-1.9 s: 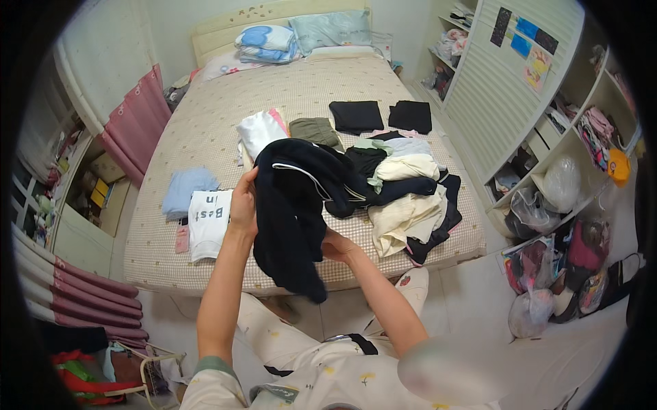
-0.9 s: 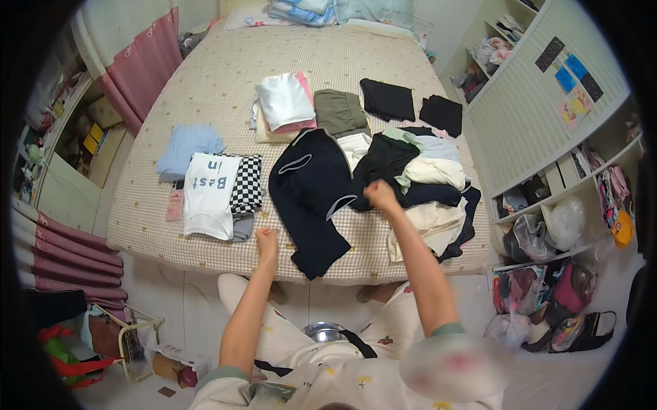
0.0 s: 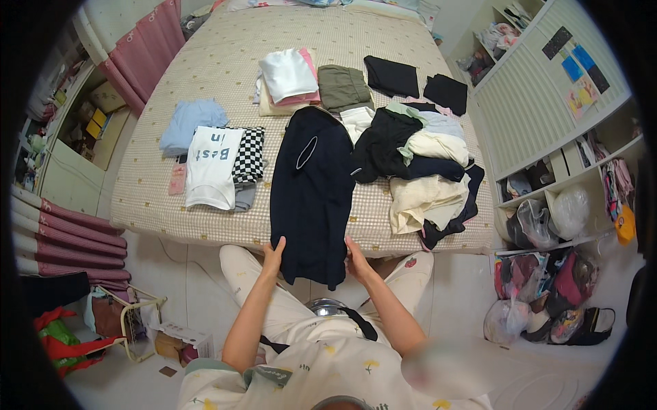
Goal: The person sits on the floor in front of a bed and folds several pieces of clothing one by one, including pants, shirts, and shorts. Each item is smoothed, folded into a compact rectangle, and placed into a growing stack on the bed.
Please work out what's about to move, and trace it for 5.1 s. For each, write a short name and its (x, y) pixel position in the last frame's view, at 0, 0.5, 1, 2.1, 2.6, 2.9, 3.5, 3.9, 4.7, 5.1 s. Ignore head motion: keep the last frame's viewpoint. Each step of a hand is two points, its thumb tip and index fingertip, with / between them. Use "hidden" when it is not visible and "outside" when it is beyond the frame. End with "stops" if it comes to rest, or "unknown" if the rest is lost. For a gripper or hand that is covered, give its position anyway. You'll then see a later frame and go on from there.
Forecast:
navy polo shirt with white trim: (311, 195) (308, 193) (313, 204) (310, 202) (302, 208) (297, 199) (293, 191) (290, 188) (287, 193) (273, 221)
left hand: (281, 237)/(283, 240) (282, 252)/(283, 245) (256, 258)/(247, 242) (275, 270)/(275, 256) (240, 281)/(243, 278) (267, 282)/(260, 274) (253, 280)/(252, 280) (253, 282)/(251, 281) (253, 288)/(247, 279) (230, 307)/(236, 279)
right hand: (345, 238)/(337, 248) (327, 234)/(335, 236) (353, 243)/(349, 243) (346, 261)/(340, 257) (332, 277)/(331, 273) (285, 261)/(280, 254) (341, 172)/(346, 163) (324, 162)/(339, 156) (321, 141)/(329, 144) (269, 176)/(286, 194)

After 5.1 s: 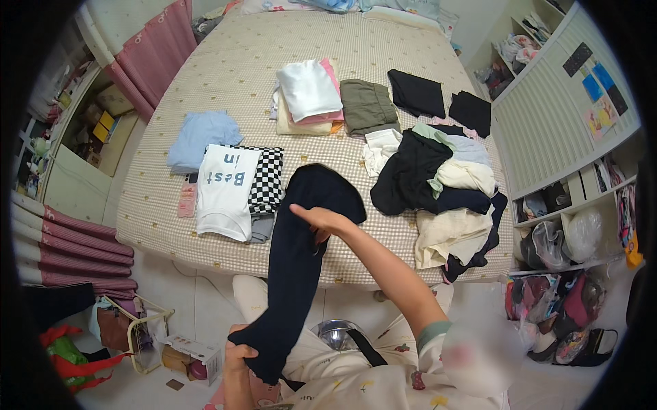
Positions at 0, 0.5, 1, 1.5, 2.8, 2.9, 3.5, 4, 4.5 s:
navy polo shirt with white trim: (296, 256) (316, 261) (366, 216) (365, 212) (365, 217) stops
left hand: (251, 351)/(257, 321) (306, 369)/(326, 341) (389, 320)/(393, 288) (318, 193)/(323, 185) (348, 169)/(346, 164) (349, 168)/(347, 164) (348, 168)/(343, 164) (348, 171)/(342, 167) (345, 173)/(342, 169)
right hand: (291, 206)/(308, 221) (318, 183)/(312, 172) (378, 195)/(387, 182) (374, 169)/(376, 175) (353, 164)/(351, 161) (352, 164)/(351, 162) (351, 167)/(350, 163) stops

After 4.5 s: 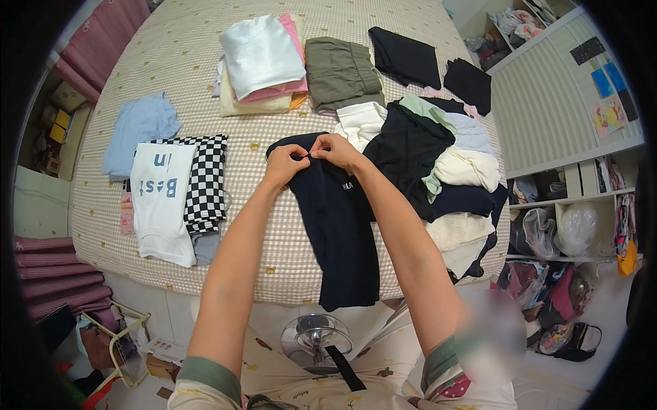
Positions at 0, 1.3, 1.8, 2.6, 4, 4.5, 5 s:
navy polo shirt with white trim: (336, 220) (331, 218) (296, 295) (376, 393) (389, 358) (333, 366) (293, 383)
left hand: (308, 161)/(305, 156) (277, 158)/(263, 148) (260, 300)/(276, 280) (320, 368)/(313, 347) (279, 350)/(264, 321) (210, 326)/(224, 304) (169, 337)/(194, 320)
right hand: (312, 156)/(314, 154) (328, 174)/(345, 163) (326, 337)/(330, 323) outside (579, 292)/(544, 290) (463, 323)/(473, 310) (361, 381)/(349, 365)

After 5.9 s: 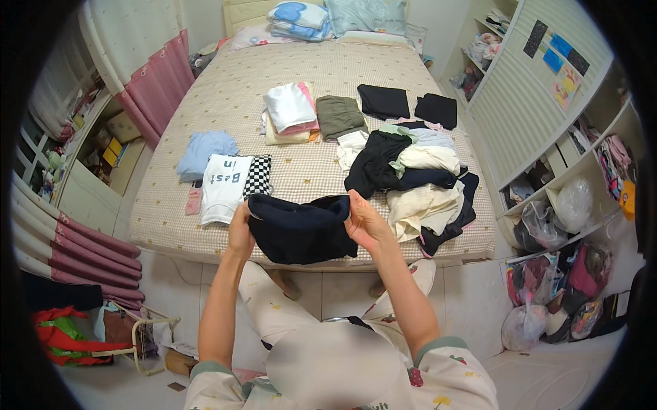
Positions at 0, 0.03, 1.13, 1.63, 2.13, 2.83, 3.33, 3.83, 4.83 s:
navy polo shirt with white trim: (302, 230) (303, 230) (300, 236) (317, 241) (310, 234) (319, 204) (353, 166) (350, 166) (319, 204)
left hand: (248, 204)/(264, 195) (251, 206)/(266, 196) (264, 210)/(276, 198) (295, 212)/(293, 215) (291, 196)/(290, 202) (265, 173)/(271, 166) (308, 178)/(304, 174) (251, 148)/(252, 149) (247, 172)/(237, 163)
right hand: (354, 198)/(351, 189) (353, 197)/(350, 189) (321, 223)/(317, 211) (326, 202)/(321, 192) (348, 197)/(333, 196) (383, 147)/(382, 144) (403, 67)/(396, 61) (446, 69)/(445, 78) (353, 144)/(352, 131)

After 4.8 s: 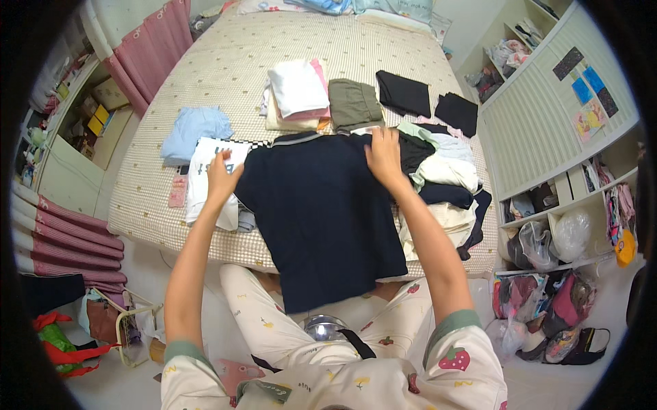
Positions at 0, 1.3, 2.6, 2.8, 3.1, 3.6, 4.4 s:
navy polo shirt with white trim: (323, 213) (307, 213) (331, 209) stops
left hand: (240, 165)/(228, 153) (215, 178)/(208, 182) (269, 153)/(268, 144) (272, 151)/(268, 144) (263, 146)/(259, 144) (298, 167)/(293, 163) (348, 142)/(340, 141)
right hand: (372, 146)/(373, 131) (287, 285)/(286, 280) (350, 289)/(351, 286) (365, 282)/(360, 281) (356, 288)/(358, 288) (351, 284)/(357, 271) (385, 265)/(391, 263)

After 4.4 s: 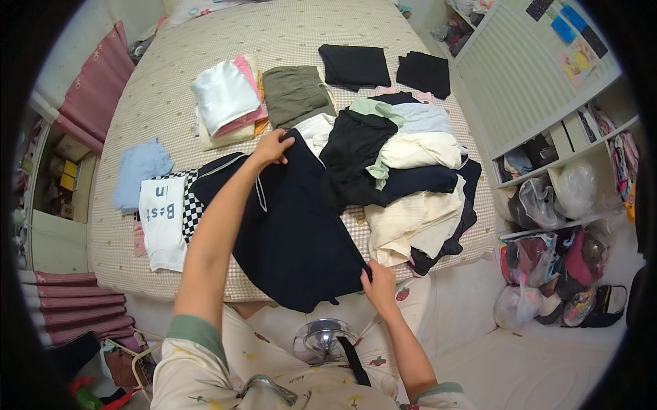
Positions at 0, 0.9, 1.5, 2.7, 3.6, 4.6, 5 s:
navy polo shirt with white trim: (287, 225) (270, 239) (261, 247) (291, 212) (266, 295) (119, 251) (119, 251)
left hand: (292, 143)/(284, 142) (280, 272)/(284, 267) (279, 277)/(288, 266) (253, 248)/(254, 234) (255, 303)/(253, 283) (199, 292)/(177, 278) (265, 309)/(259, 295)
right hand: (361, 275)/(367, 272) (332, 304)/(335, 294) (297, 275)/(288, 270) (337, 227)/(304, 227) (290, 321)/(282, 284) (386, 259)/(408, 235) (440, 234)/(448, 239)

